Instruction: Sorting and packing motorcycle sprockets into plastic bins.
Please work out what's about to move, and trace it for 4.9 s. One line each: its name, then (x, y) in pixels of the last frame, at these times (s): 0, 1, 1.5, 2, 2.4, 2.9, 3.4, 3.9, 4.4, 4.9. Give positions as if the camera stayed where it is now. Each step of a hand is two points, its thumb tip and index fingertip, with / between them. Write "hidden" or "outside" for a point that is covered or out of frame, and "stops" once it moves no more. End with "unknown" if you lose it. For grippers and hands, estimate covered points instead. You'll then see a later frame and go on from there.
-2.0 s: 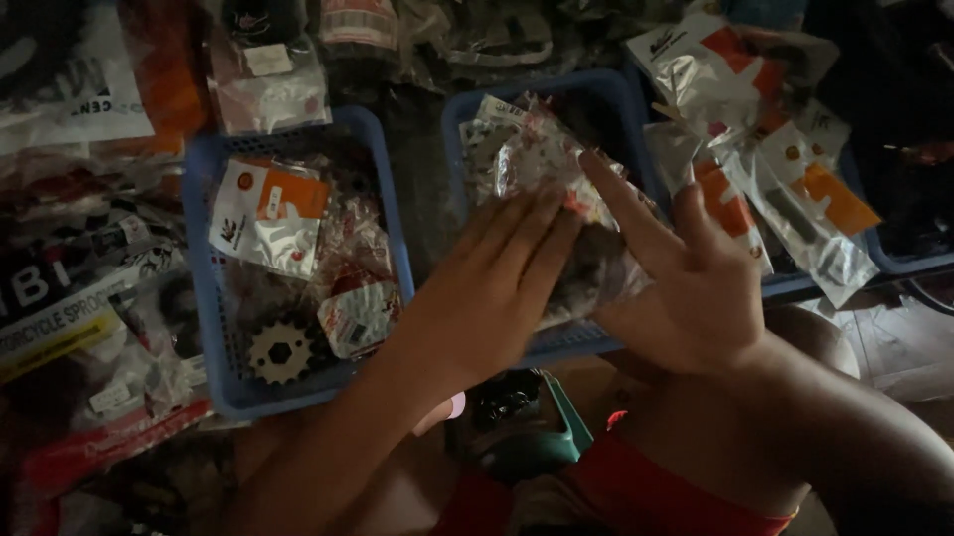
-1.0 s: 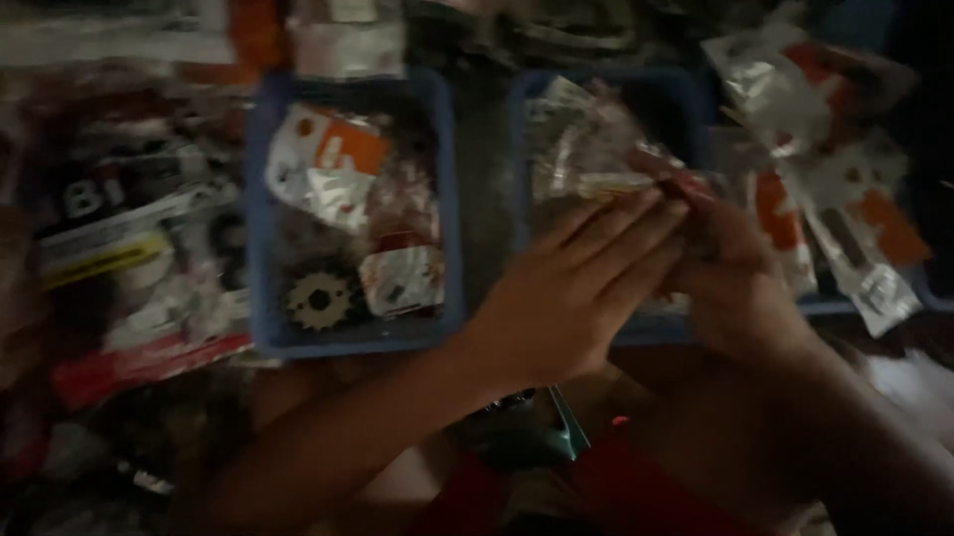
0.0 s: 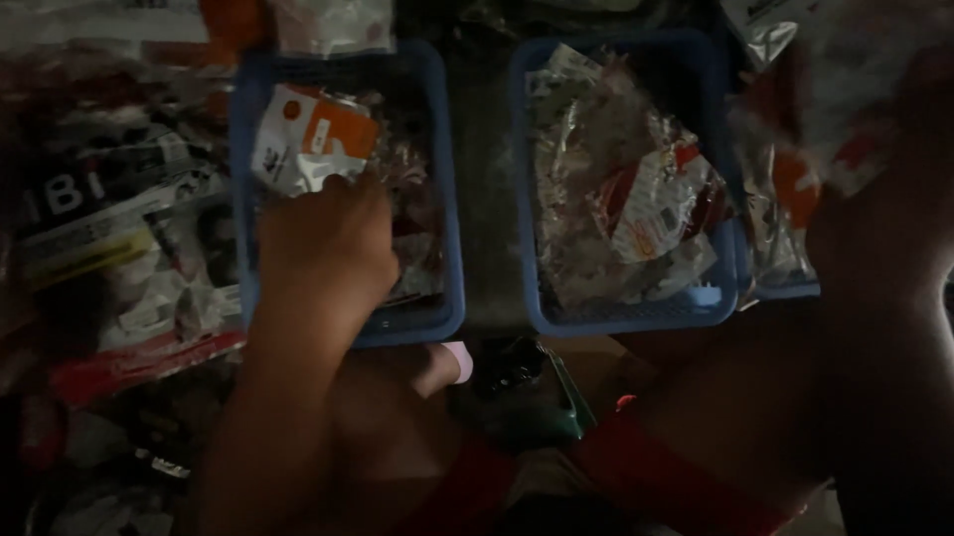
grey wiping cloth: (522, 229) (358, 229) (540, 183) (628, 188) (679, 251) (534, 241) (405, 231) (297, 222) (350, 231) (416, 242)
sprocket in clear bag with red and white label: (410, 256) (430, 249) (588, 254) (630, 246) (654, 202) (589, 248) (642, 187) (620, 155) (605, 134) (613, 142)
silver sprocket: (310, 299) (310, 299) (310, 299) (310, 299) (310, 299) (310, 299) (310, 299) (310, 299) (299, 276) (471, 233)
left hand: (376, 237)/(364, 217) (415, 232)/(386, 221) (568, 206)/(557, 136) (620, 223)/(627, 138) (672, 315)/(668, 227) (555, 236)/(567, 193) (626, 286)/(653, 234) (326, 230)/(284, 205) (313, 315)/(268, 277) (460, 248)/(461, 210)
right hand: (816, 145)/(847, 108) (664, 289)/(636, 271) (621, 291)/(636, 219) (678, 212)/(614, 222) (702, 182)/(623, 177) (602, 291)/(583, 273) (641, 265)/(634, 207) (665, 180)/(683, 152) (639, 173)/(660, 118) (567, 261)/(547, 179)

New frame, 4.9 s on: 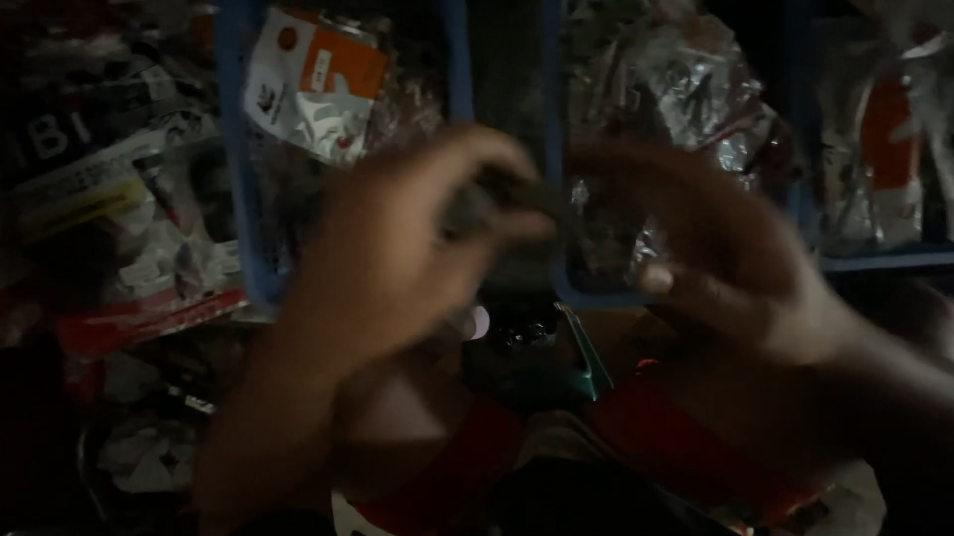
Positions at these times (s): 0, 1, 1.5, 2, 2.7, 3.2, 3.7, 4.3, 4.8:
grey wiping cloth: (470, 213) (578, 205) (627, 202) hidden hidden (610, 281) (680, 275) (769, 267) (723, 232)
silver sprocket: (529, 205) (621, 208) (660, 210) (776, 129) (727, 170) (702, 191) stops
black sprocket: hidden (378, 221) (378, 221) (378, 221) (338, 199) (636, 257) (786, 210) (789, 246) (702, 188)
left hand: (519, 223)/(526, 179) (722, 260)/(753, 185) (672, 222)/(662, 161) (579, 205)/(614, 168) (326, 230)/(336, 159) (627, 284)/(663, 238) (761, 310)/(782, 216) (740, 277)/(765, 235) (714, 203)/(739, 147)
right hand: (646, 247)/(627, 147) (863, 140)/(696, 132) (697, 235)/(640, 209) (816, 179)/(764, 156) (706, 261)/(714, 161) (671, 269)/(624, 209) (864, 145)/(726, 140) (900, 136)/(736, 159) (687, 274)/(662, 263)

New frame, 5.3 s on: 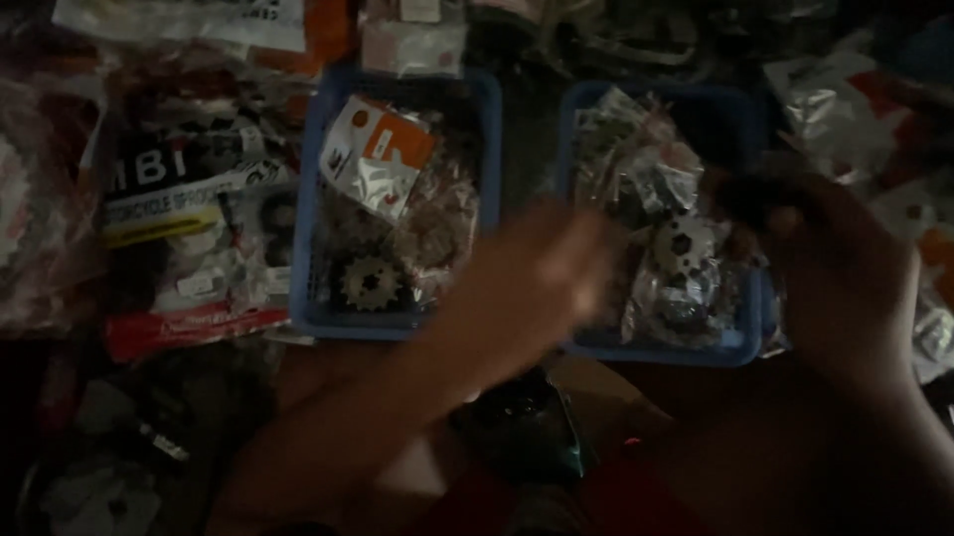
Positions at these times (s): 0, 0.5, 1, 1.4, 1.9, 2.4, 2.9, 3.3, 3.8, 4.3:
grey wiping cloth: (624, 273) (556, 271) (491, 268) (552, 186) (620, 243) (686, 299) (685, 303) (705, 315) (671, 282) (703, 299)
black sprocket: (753, 201) (606, 252) (595, 254) stops
dull steel sprocket: (370, 283) (438, 271) (534, 254) (649, 266) (684, 254) (689, 249) (696, 261) (713, 249) (713, 260) (732, 251)
left hand: (600, 274)/(603, 247) (380, 273)/(363, 306) (506, 275)/(534, 223) (568, 218)/(571, 155) (708, 357)/(723, 318) (679, 283)/(700, 250) (683, 291)/(701, 251) (690, 306)/(699, 273) (662, 263)/(676, 230) (670, 279)/(715, 255)
right hand: (759, 235)/(750, 196) (614, 307)/(587, 251) (645, 286)/(632, 217) (668, 260)/(625, 211) (826, 224)/(665, 195) (838, 228)/(668, 203) (823, 255)/(663, 219) (874, 236)/(685, 195) (811, 243)/(685, 212) (834, 226)/(714, 193)

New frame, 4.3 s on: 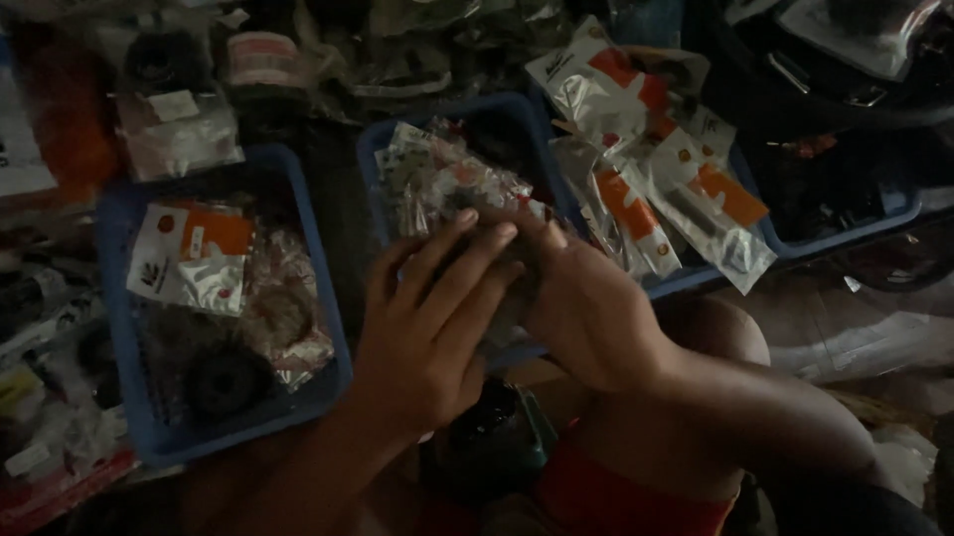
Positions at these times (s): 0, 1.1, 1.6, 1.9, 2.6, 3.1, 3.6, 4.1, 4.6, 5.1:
grey wiping cloth: (510, 310) (487, 314) (188, 329) (169, 363) (183, 362) (193, 362) (208, 327) (313, 308) (315, 308) (320, 310)
black sprocket: (421, 293) (421, 293) (421, 293) (421, 293) (421, 293) (421, 293) (421, 293) (421, 293) (421, 293) (533, 315)
dull steel sprocket: (514, 261) (502, 281) (565, 141) (512, 160) (506, 176) (503, 191) stops
black sprocket: (227, 381) (227, 381) (227, 381) (227, 381) (229, 366) (229, 346) (246, 293) (346, 277) (349, 276) (355, 280)
left hand: (476, 301)/(507, 267) (463, 305)/(487, 267) (203, 316)/(205, 297) (206, 380)/(152, 344) (218, 386)/(186, 357) (228, 371)/(186, 348) (254, 308)/(224, 284) (359, 297)/(329, 271) (363, 295)/(337, 269) (363, 299)/(341, 273)
right hand: (577, 217)/(490, 211) (519, 269)/(479, 268) (559, 141)/(553, 94) (591, 155)/(587, 113) (518, 255)/(486, 214) (505, 290)/(474, 226) (497, 298)/(464, 239) (468, 341)/(408, 267) (539, 315)/(481, 275) (596, 323)/(510, 319)

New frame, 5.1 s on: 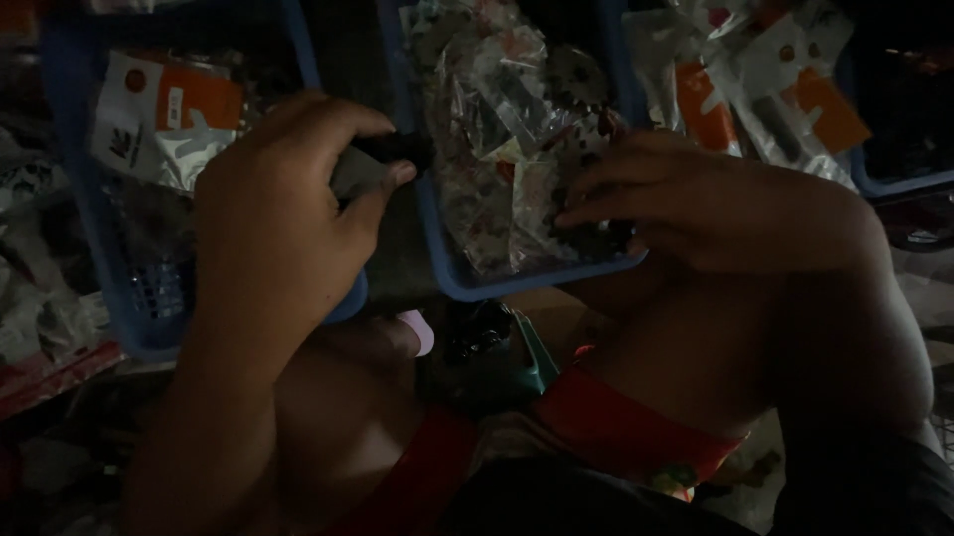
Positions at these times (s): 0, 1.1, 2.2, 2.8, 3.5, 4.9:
grey wiping cloth: (355, 176) hidden hidden hidden hidden (448, 254)
black sprocket: (395, 149) hidden hidden hidden hidden (540, 165)
left hand: (403, 171)/(383, 134) (511, 238)/(552, 176) (514, 252)/(540, 178) (503, 239)/(534, 175) (510, 243)/(551, 142) (540, 202)/(538, 148)
right hand: (653, 242)/(560, 223) (627, 232)/(591, 189) (622, 231)/(591, 210) (618, 222)/(593, 208) (600, 235)/(583, 203) (569, 186)/(574, 144)

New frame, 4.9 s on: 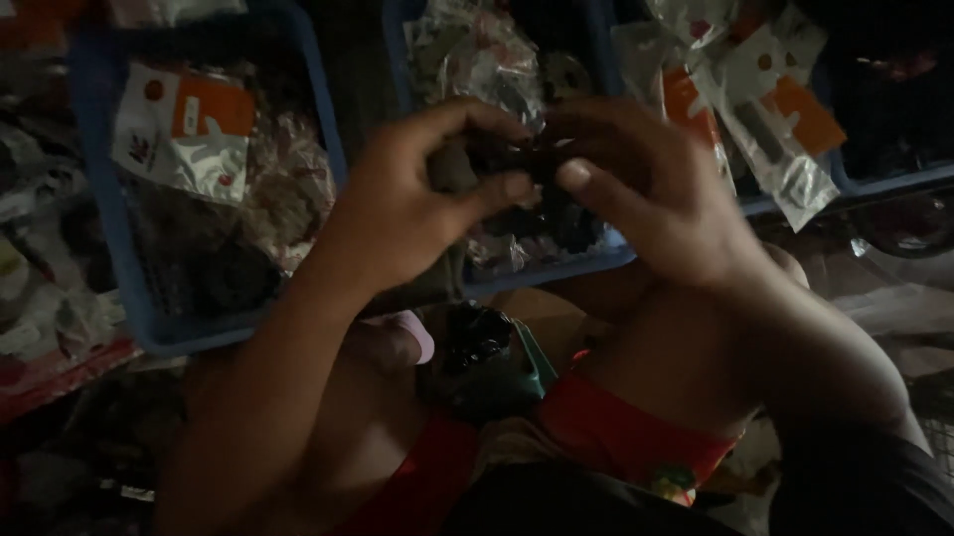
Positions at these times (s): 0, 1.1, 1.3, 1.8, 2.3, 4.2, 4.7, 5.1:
black sprocket: (529, 156) (565, 219) (571, 229) (585, 251) (545, 255) hidden hidden (551, 204)
orange and white foil packet: (182, 131) (182, 131) (182, 131) (182, 131) (182, 131) (129, 142) (157, 157) (96, 159)
left hand: (530, 192)/(528, 138) (548, 260)/(578, 198) (548, 252)/(566, 197) (568, 317)/(575, 243) (510, 245)/(531, 188) (140, 148)/(86, 122) (185, 235)/(186, 280) (183, 277)/(167, 307)
right hand: (558, 177)/(562, 135) (612, 156)/(539, 171) (630, 152)/(531, 166) (633, 144)/(512, 191) (587, 219)/(528, 205) unknown

